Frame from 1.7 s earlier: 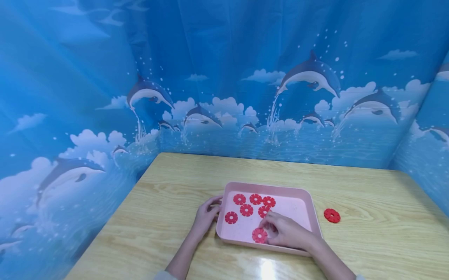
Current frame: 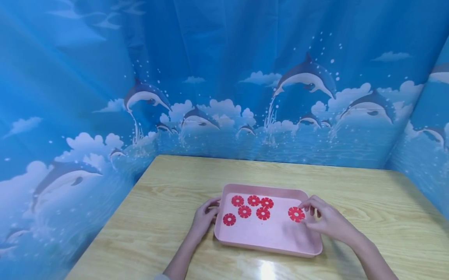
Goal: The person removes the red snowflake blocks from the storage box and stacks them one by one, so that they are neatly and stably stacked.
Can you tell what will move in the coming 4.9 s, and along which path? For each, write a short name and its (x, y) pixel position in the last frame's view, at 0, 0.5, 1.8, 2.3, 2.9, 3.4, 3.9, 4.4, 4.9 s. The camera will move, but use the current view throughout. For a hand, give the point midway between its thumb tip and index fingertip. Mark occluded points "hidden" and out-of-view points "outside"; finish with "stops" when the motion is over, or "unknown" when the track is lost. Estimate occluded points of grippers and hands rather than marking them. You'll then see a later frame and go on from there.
red snowflake block: (296, 214) (315, 212) (331, 212) stops
right hand: (302, 217) (320, 215) (336, 215) stops

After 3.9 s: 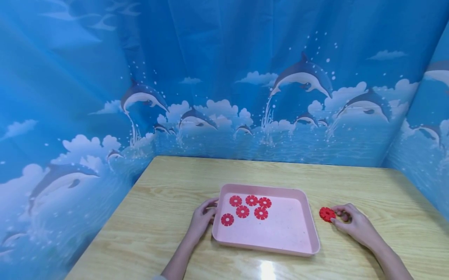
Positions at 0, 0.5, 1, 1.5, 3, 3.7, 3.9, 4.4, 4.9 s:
red snowflake block: (261, 213) (261, 213) (261, 213) (261, 213) (261, 213) (259, 213) (259, 212) (261, 211) (267, 206)
right hand: (332, 215) (331, 214) (332, 215) (334, 214) (264, 215) (265, 216) (265, 216) (267, 215) (273, 211)

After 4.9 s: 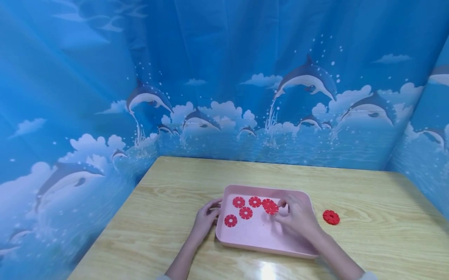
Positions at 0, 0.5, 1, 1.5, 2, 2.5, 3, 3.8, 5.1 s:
red snowflake block: (271, 208) (288, 207) (311, 204) (329, 205) (334, 210) (333, 212) stops
right hand: (276, 213) (297, 211) (318, 210) (336, 211) (339, 215) (340, 219) stops

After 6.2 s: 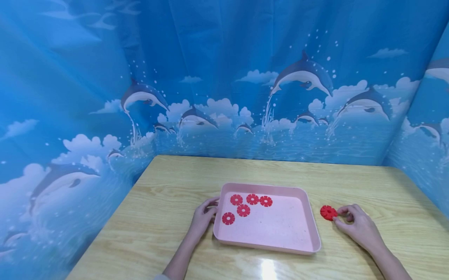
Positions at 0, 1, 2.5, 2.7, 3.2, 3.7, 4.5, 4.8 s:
red snowflake block: (266, 201) (266, 201) (266, 201) (266, 201) (266, 201) (264, 200) (274, 199) (281, 200)

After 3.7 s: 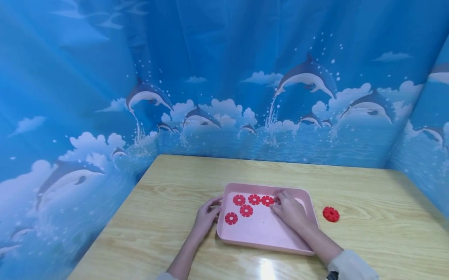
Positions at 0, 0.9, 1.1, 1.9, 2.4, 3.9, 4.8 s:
red snowflake block: (267, 201) (277, 199) (284, 200) (315, 201) (328, 203) (332, 211) (331, 211)
right hand: (272, 202) (282, 203) (291, 204) (323, 207) (335, 209) (340, 216) (339, 216)

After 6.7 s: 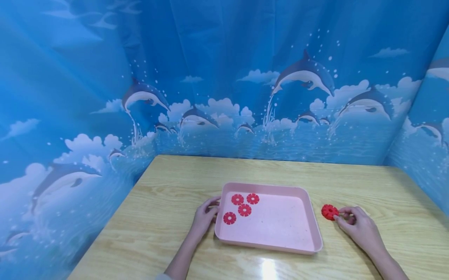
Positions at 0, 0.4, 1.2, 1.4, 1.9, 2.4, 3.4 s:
right hand: (337, 215) (337, 215) (314, 205) (293, 204) (253, 209) (250, 212) (250, 213)

